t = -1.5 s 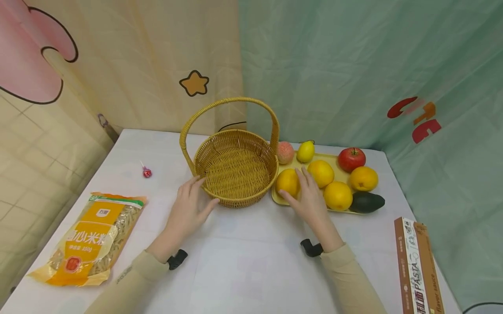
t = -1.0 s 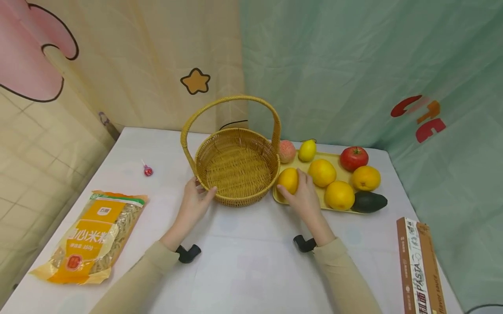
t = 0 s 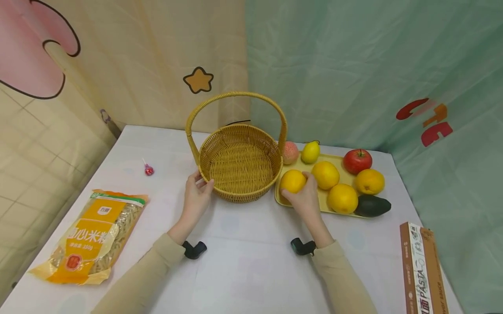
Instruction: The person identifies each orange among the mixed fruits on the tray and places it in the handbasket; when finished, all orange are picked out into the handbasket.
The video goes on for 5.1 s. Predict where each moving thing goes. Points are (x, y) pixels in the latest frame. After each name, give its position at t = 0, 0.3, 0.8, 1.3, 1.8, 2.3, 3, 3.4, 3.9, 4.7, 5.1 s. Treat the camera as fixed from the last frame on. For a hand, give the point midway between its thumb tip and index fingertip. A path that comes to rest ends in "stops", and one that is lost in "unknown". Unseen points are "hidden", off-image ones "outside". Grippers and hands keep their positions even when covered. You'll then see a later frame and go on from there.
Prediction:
orange: (293, 182) (287, 167) (229, 164) (218, 169) (222, 173) stops
right hand: (293, 181) (285, 167) (226, 164) (215, 169) (220, 166) (260, 162) (339, 181) (348, 188) (343, 193) (342, 195) (343, 189)

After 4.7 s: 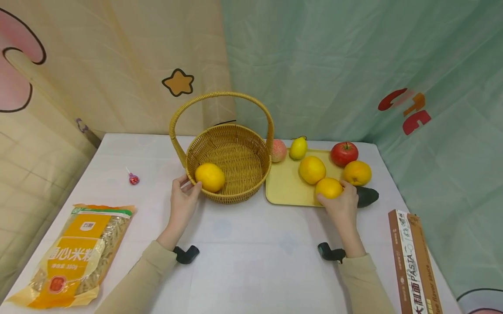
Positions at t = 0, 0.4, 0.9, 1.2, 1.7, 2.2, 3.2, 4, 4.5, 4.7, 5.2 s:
orange: (329, 191) (328, 186) (295, 171) (269, 165) (244, 167) (236, 175) (239, 180) stops
right hand: (331, 189) (332, 183) (298, 169) (269, 162) (242, 164) (234, 173) (233, 171) (270, 161) (308, 157) (318, 157) (319, 162)

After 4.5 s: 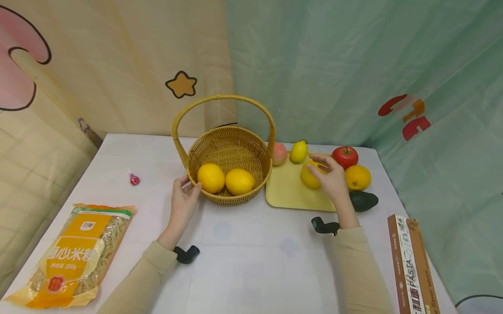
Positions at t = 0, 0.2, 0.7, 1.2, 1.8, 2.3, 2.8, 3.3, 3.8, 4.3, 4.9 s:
orange: (313, 175) (313, 175) (313, 175) (314, 174) (313, 174) (301, 169) (278, 165) (254, 162) (247, 157) (246, 162) (251, 164)
right hand: (309, 160) (318, 160) (320, 165) (316, 168) (316, 170) (304, 163) (279, 160) (254, 156) (245, 153) (243, 158) (245, 157)

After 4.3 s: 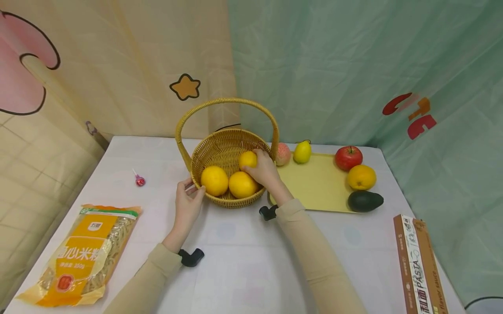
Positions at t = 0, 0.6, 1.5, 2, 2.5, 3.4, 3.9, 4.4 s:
right hand: (246, 158) (249, 158) (292, 160) (328, 159) (368, 159) (365, 168) (367, 170) (366, 164)

